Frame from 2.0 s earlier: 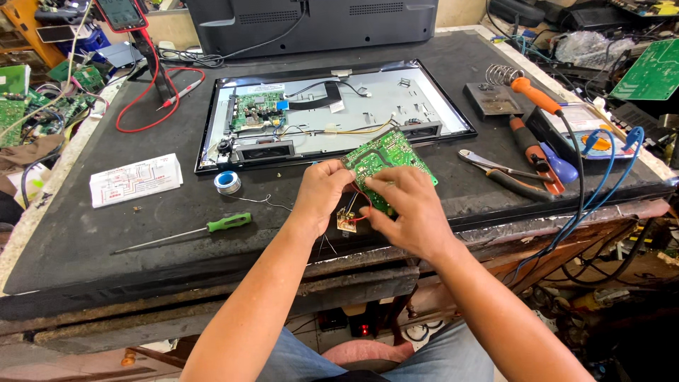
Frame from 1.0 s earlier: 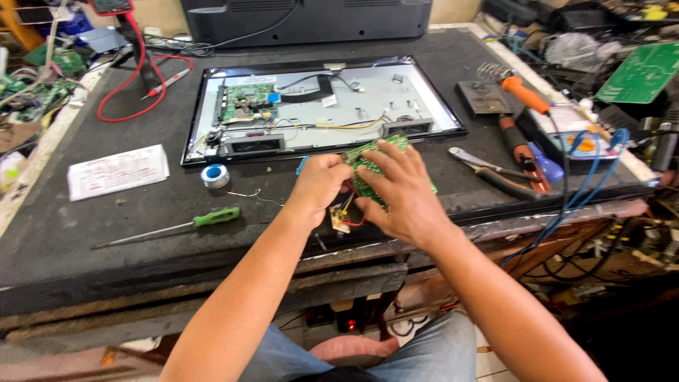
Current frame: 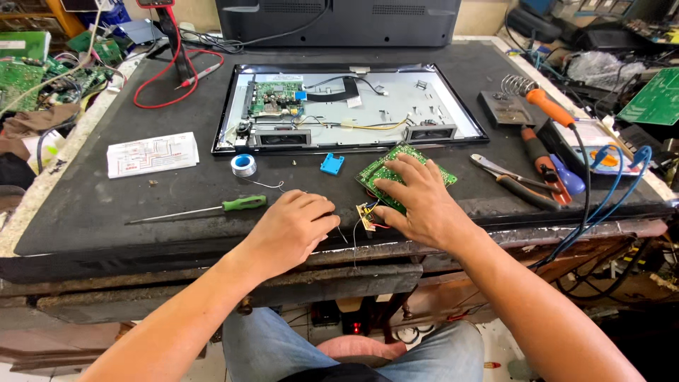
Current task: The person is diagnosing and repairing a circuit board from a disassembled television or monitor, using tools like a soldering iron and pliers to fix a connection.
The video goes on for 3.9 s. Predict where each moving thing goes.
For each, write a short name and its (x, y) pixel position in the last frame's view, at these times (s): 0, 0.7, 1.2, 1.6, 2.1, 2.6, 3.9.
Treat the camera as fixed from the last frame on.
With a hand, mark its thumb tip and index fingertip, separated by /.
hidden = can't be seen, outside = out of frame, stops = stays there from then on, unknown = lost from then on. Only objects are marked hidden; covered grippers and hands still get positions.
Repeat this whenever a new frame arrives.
orange-handled soldering iron: (541, 101) (541, 101) (541, 101) (541, 101) (549, 97) (589, 94) (464, 139)
thin strand of solder wire: (278, 187) (334, 163) (377, 145) (375, 147) (358, 157) (361, 161) (362, 170)
left hand: (323, 239)/(335, 221) (361, 150)/(352, 165) (381, 151)/(384, 138) (377, 143)/(379, 148) (354, 154)/(350, 165) (358, 160)/(354, 166) (356, 169)/(360, 168)
right hand: (379, 211)/(375, 184) (394, 175)/(405, 145) (384, 138)/(386, 131) (451, 123)/(452, 126) (562, 103)/(560, 102) (643, 94)/(636, 97) (494, 118)/(493, 114)

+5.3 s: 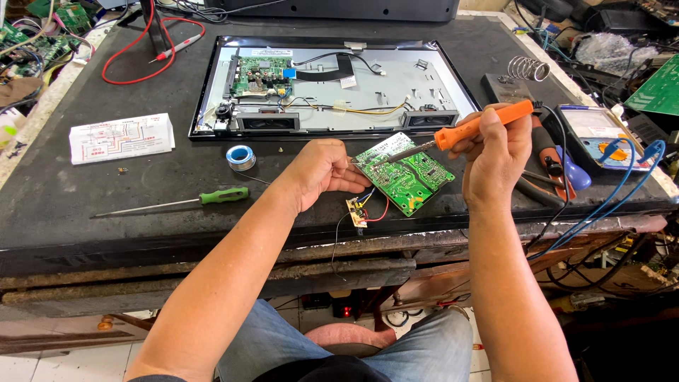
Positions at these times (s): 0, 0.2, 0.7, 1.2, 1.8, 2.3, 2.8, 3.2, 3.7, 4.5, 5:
right hand: (492, 113)/(492, 109) (493, 116)/(492, 113) (500, 122)/(499, 116) (498, 124)/(498, 117) (496, 123)/(494, 116) (497, 122)/(498, 115) (496, 121)/(497, 114) (495, 121)/(495, 115) (495, 125)/(495, 117) stops

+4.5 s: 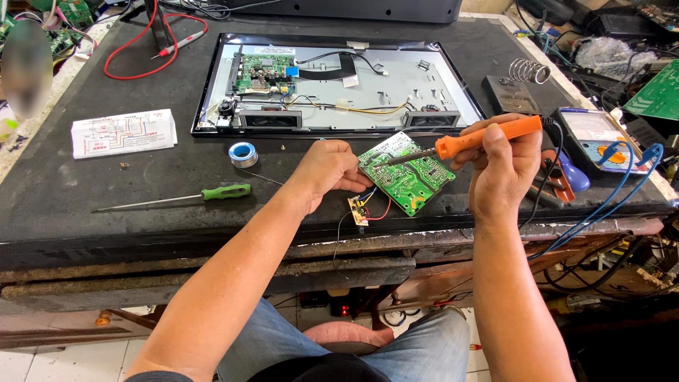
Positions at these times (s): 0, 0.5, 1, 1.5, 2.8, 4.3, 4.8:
orange-handled soldering iron: (460, 143) (461, 142) (460, 143) (459, 142) (460, 142) (538, 120) (515, 137)
right hand: (495, 127)/(497, 119) (497, 127)/(499, 120) (497, 127)/(499, 119) (496, 125)/(499, 118) (497, 125)/(500, 117) (583, 107)/(584, 110) (566, 119)/(571, 122)

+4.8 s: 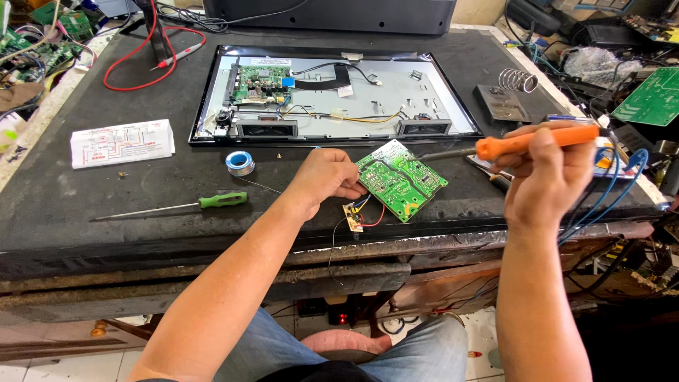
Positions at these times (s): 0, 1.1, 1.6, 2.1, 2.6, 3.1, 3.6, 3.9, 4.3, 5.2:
orange-handled soldering iron: (503, 145) (458, 155) (455, 153) (457, 154) (456, 154) (476, 152) (478, 158) (460, 158) (448, 157) (462, 160)
left hand: (356, 177)/(351, 179) (355, 178)/(354, 179) (355, 178)/(353, 179) (355, 177)/(354, 180) (356, 178)/(354, 181) (357, 175)/(353, 178) (356, 166)/(350, 173) (350, 163)/(350, 170) stops
right hand: (550, 128)/(555, 130) (492, 141)/(495, 136) (488, 139)/(493, 133) (490, 140)/(495, 135) (489, 142)/(493, 137) (506, 146)/(511, 144) (511, 151)/(504, 150) (486, 144)/(484, 147) (469, 142)/(473, 143) (486, 147)/(488, 148)

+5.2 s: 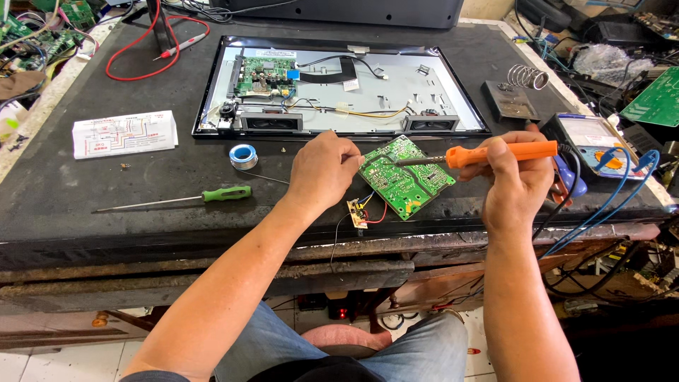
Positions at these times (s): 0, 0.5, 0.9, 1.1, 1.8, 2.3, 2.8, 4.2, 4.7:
green circuit board with small wired module: (406, 177) (406, 177) (406, 177) (406, 177) (407, 176) (396, 156) stops
orange-handled soldering iron: (471, 156) (458, 155) (454, 154) (454, 155) (505, 175) (461, 201) (452, 204) (462, 202) (460, 198)
thin strand of solder wire: (365, 160) (368, 164) (368, 164) (369, 162) (267, 178) hidden hidden hidden hidden
left hand: (356, 159)/(360, 162) (361, 164)/(363, 166) (359, 167)/(361, 168) (360, 167)/(360, 169) (360, 158)/(361, 160) (354, 124)/(359, 123) (358, 122)/(363, 120) stops
right hand: (497, 143)/(499, 144) (484, 143)/(487, 143) (477, 141)/(481, 141) (475, 142)/(478, 143) (536, 184)/(532, 175) (470, 212)/(491, 206) (453, 222)/(474, 215) (468, 219)/(486, 211) (468, 213)/(484, 204)

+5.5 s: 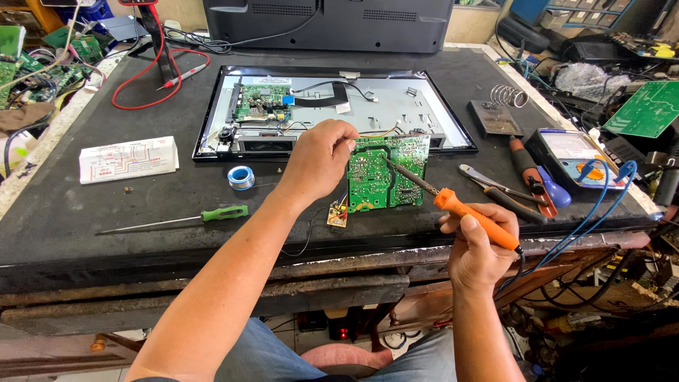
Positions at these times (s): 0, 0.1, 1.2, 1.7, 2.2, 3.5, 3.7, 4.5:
green circuit board with small wired module: (388, 172) (388, 173) (387, 173) (388, 172) (390, 173) (391, 177) (394, 179) (387, 103)
orange-handled soldering iron: (456, 207) (457, 206) (450, 209) (444, 215) (542, 184) (550, 97) (534, 106) (536, 121)
left hand: (351, 142)/(356, 140) (351, 142)/(355, 140) (351, 142)/(355, 140) (351, 143)/(355, 140) (348, 140)/(353, 144) (357, 156)/(366, 155) (358, 155)/(367, 147) (324, 185)/(317, 178)
right hand: (467, 216)/(481, 210) (467, 215)/(480, 209) (463, 217)/(469, 211) (451, 231)/(468, 223) (554, 185)/(560, 179) (557, 84)/(544, 94) (524, 95)/(502, 115) (427, 99)/(408, 81)

